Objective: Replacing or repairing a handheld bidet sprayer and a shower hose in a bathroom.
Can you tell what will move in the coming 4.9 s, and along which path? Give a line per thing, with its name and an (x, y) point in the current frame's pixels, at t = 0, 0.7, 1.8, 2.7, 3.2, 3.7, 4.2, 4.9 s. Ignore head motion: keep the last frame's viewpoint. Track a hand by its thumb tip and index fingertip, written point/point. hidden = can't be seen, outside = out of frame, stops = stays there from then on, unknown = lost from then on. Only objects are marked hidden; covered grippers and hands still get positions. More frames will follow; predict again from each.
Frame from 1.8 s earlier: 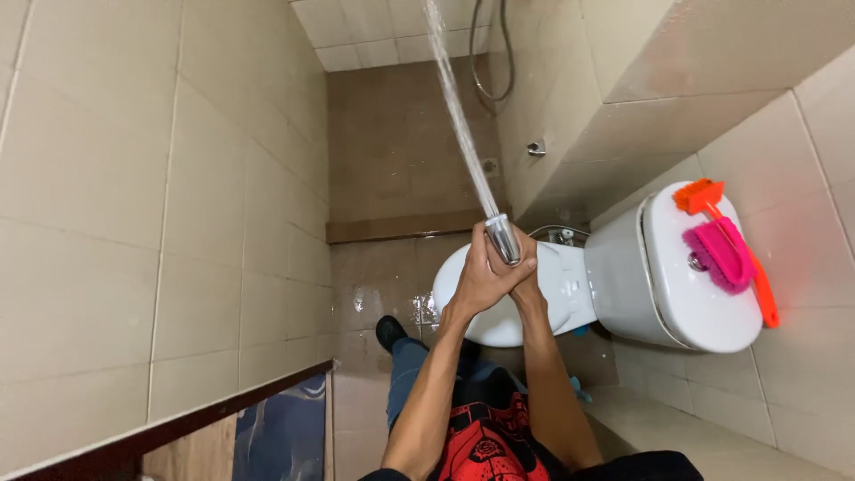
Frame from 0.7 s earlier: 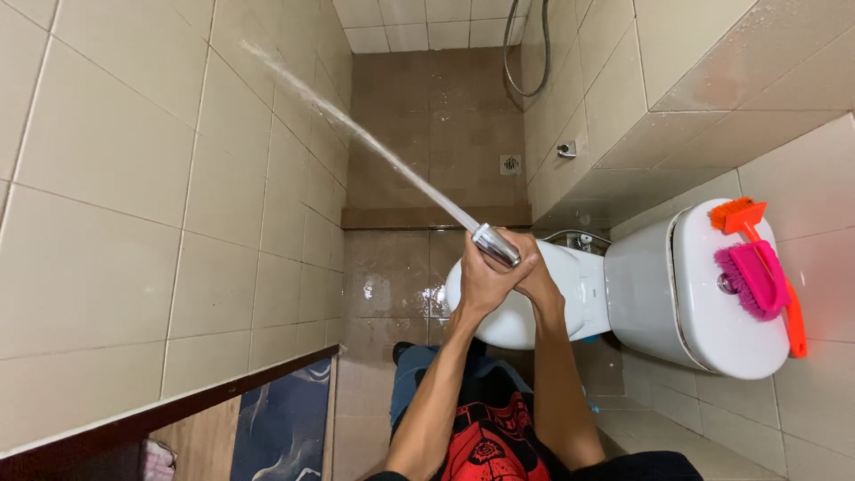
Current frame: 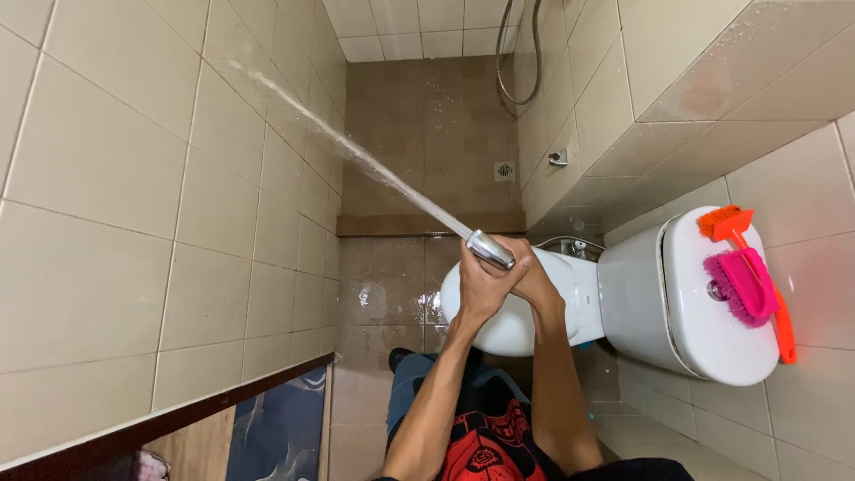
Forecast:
chrome handheld bidet sprayer: (490, 250) (485, 249) (484, 248) (485, 247) (491, 244) (484, 249) (470, 250) (471, 240)
left hand: (531, 263)/(492, 241) (523, 256)/(488, 240) (523, 251)/(488, 241) (521, 253)/(487, 238) (526, 258)/(495, 237) (520, 256)/(485, 241) (504, 251)/(469, 239) (505, 249)/(473, 232)
right hand: (478, 260)/(482, 252) (475, 259)/(487, 259) (473, 261)/(487, 261) (475, 260)/(483, 254) (476, 256)/(480, 248) (471, 261)/(479, 257) (467, 267)/(473, 261) (460, 255)/(469, 250)

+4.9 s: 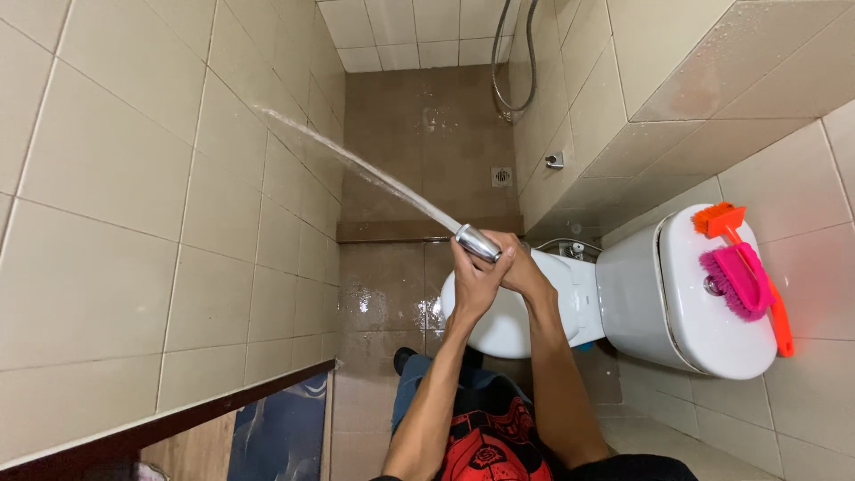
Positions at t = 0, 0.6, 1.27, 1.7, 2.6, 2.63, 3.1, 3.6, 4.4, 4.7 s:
chrome handheld bidet sprayer: (478, 243) (468, 242) (471, 238) (479, 237) (493, 239) (493, 239) (490, 236) (498, 229) (507, 228) (513, 230)
left hand: (512, 251)/(480, 236) (501, 249)/(473, 234) (502, 251)/(473, 226) (507, 253)/(479, 229) (521, 257)/(491, 228) (522, 257)/(492, 229) (521, 254)/(492, 230) (528, 247)/(498, 221) (534, 252)/(509, 223) (540, 254)/(516, 225)
right hand: (467, 259)/(476, 253) (458, 252)/(465, 246) (461, 247)/(466, 241) (462, 245)/(469, 238) (473, 244)/(481, 240) (473, 244)/(481, 240) (475, 242)/(481, 237) (479, 232)/(486, 230) (489, 228)/(495, 227) (495, 231)/(501, 228)

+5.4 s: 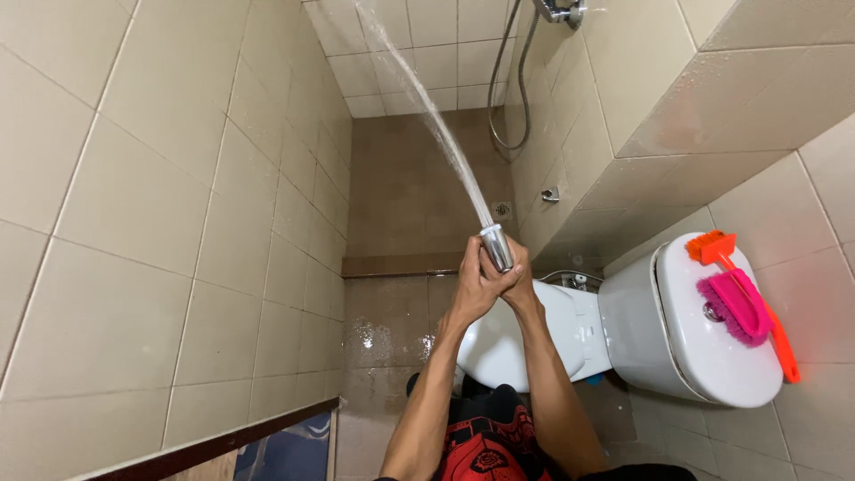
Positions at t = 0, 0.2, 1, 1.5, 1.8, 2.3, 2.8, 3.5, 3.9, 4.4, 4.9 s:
chrome handheld bidet sprayer: (496, 249) (507, 250) (521, 266) (479, 261) (491, 257) (537, 270) (542, 275) (554, 284) (557, 283) (546, 281) (562, 290)
left hand: (522, 269)/(497, 242) (530, 272)/(507, 244) (538, 290)/(521, 256) (501, 280)/(480, 251) (510, 278)/(490, 251) (553, 296)/(540, 261) (559, 303)/(544, 269) (574, 313)/(559, 276) (572, 312)/(559, 277) (563, 307)/(548, 272) (574, 321)/(566, 283)
right hand: (478, 253)/(485, 249) (489, 251)/(494, 251) (504, 263)/(509, 265) (465, 262)/(468, 258) (475, 259)/(478, 257) (521, 266)/(524, 267) (524, 273)/(529, 275) (538, 281)/(542, 283) (539, 280)/(542, 282) (528, 278)/(531, 280) (544, 285)/(548, 290)

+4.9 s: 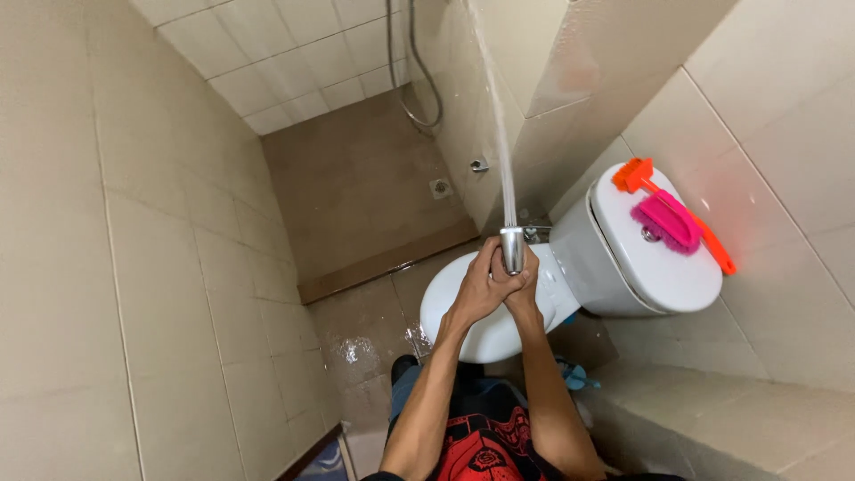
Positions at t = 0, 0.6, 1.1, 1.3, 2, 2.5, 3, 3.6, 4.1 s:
chrome handheld bidet sprayer: (512, 250) (468, 270) (462, 290) (473, 287) (541, 299) (505, 306) (488, 302) (481, 275) (463, 252)
left hand: (530, 276)/(513, 242) (474, 299)/(468, 266) (464, 321)/(462, 284) (477, 316)/(475, 278) (545, 330)/(547, 291) (502, 333)/(517, 296) (482, 322)/(497, 298) (479, 296)/(490, 268) (455, 270)/(470, 245)
right hand: (494, 250)/(499, 254) (452, 273)/(456, 278) (447, 287)/(451, 294) (458, 283)/(461, 288) (523, 289)/(524, 295) (493, 294)/(497, 296) (476, 293)/(488, 290) (465, 266)/(476, 264) (452, 247)/(455, 247)

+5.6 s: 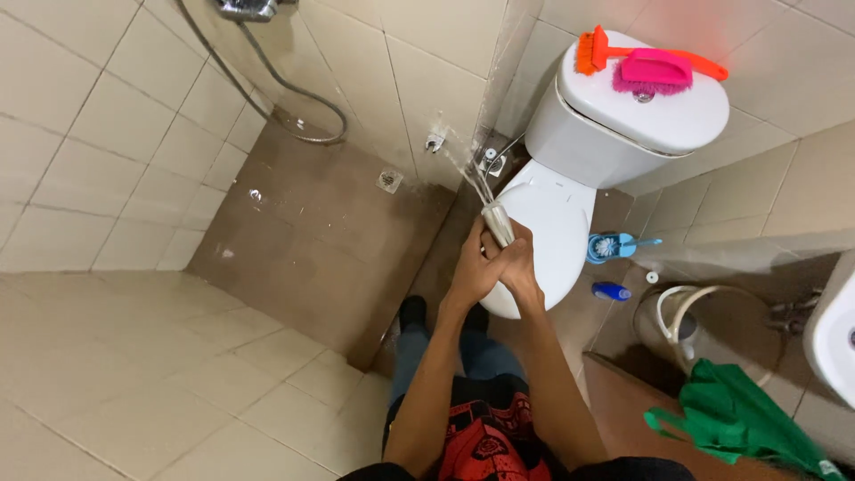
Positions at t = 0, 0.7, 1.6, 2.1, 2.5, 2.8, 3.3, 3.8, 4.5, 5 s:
chrome handheld bidet sprayer: (497, 224) (485, 243) (535, 264) (558, 247) (560, 231) (537, 231) (551, 242) (525, 239) (460, 201) (415, 142)
left hand: (522, 242)/(502, 212) (513, 261)/(488, 231) (560, 287)/(540, 256) (588, 267)/(560, 234) (593, 250)/(562, 221) (569, 246)/(530, 222) (579, 257)/(546, 228) (552, 253)/(522, 232) (477, 208)/(458, 193) (422, 146)/(418, 134)
right hand: (484, 233)/(489, 237) (476, 250)/(476, 249) (517, 271)/(522, 272) (539, 252)/(544, 257) (542, 241)/(549, 245) (523, 245)/(529, 250) (534, 251)/(538, 256) (512, 250)/(518, 257) (455, 214)/(450, 203) (422, 160)/(416, 131)

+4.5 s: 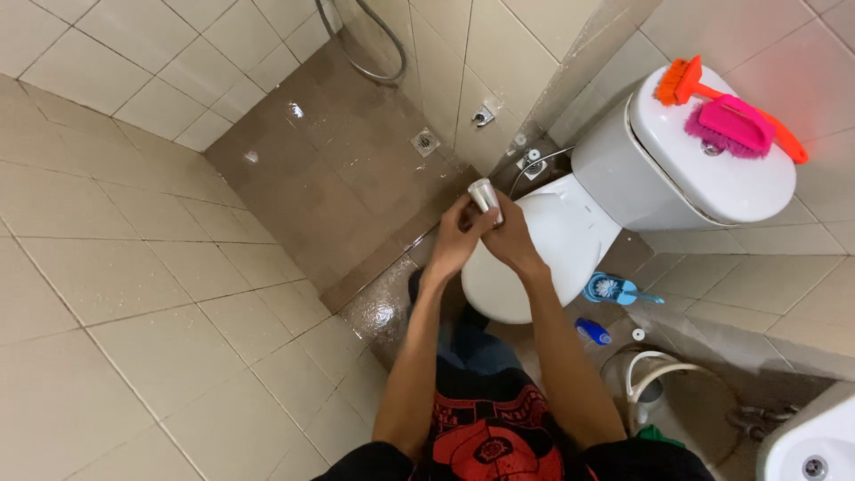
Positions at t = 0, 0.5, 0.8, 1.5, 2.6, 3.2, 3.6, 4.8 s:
chrome handheld bidet sprayer: (485, 200) (461, 113) (461, 76) (461, 52) (470, 72) (475, 70) (477, 65) (465, 66)
left hand: (499, 214)/(486, 192) (470, 130)/(469, 117) (466, 93)/(469, 94) (469, 70)/(470, 70) (474, 92)/(472, 83) (482, 93)/(479, 84) (475, 95)/(469, 83) (454, 165)/(449, 137)
right hand: (475, 211)/(474, 198) (463, 145)/(470, 113) (467, 109)/(476, 87) (474, 83)/(476, 58) (481, 97)/(482, 78) (487, 94)/(489, 77) (486, 107)/(494, 83) (513, 170)/(521, 141)

